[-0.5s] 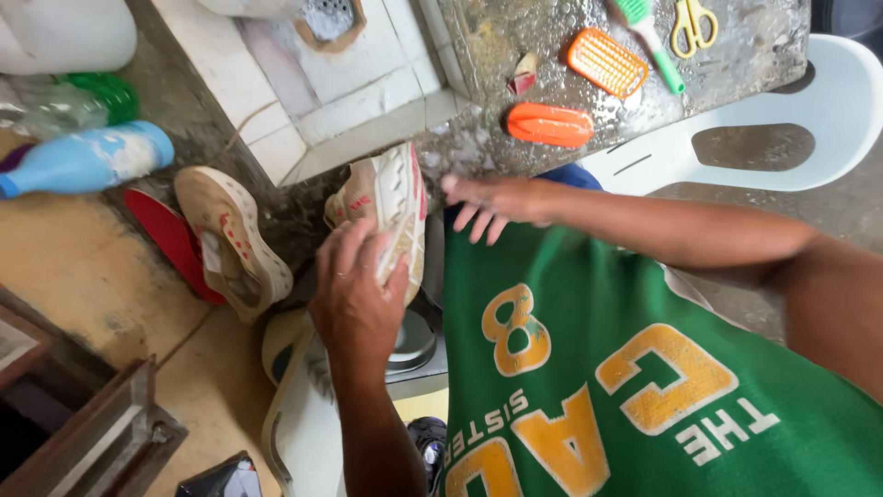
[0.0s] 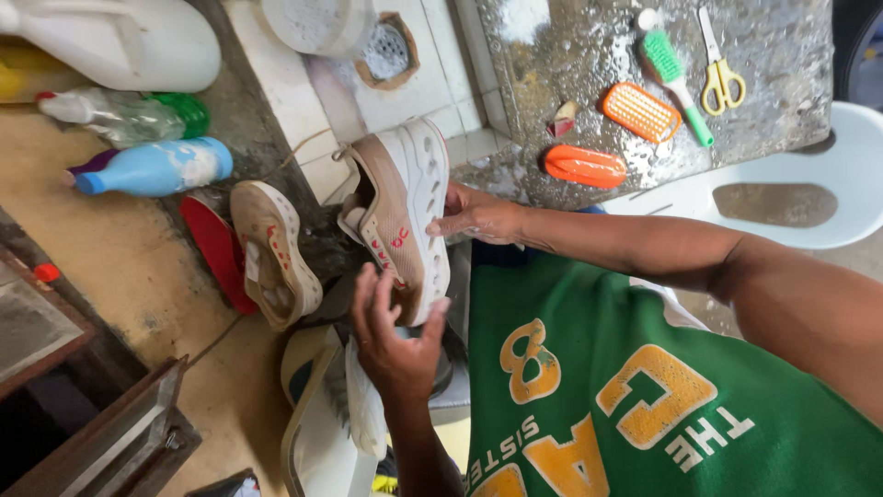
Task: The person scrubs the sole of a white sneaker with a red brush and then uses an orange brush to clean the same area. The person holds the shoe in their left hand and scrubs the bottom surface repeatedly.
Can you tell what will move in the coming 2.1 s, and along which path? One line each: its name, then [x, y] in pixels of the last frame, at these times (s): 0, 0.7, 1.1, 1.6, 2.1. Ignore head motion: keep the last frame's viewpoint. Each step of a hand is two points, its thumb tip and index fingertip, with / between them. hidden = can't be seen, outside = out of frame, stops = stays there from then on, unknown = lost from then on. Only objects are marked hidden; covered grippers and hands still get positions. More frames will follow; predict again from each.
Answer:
white and beige sneaker: [400, 221] [387, 210] [384, 180] [402, 194] [415, 202]
left hand: [443, 298]/[391, 269] [378, 248]/[370, 232] [409, 226]/[397, 212] [408, 207]/[402, 194] [408, 196]/[400, 198]
right hand: [430, 233]/[409, 206] [414, 235]/[394, 154] [483, 186]/[469, 149] [539, 185]/[532, 161] [574, 191]/[574, 151]

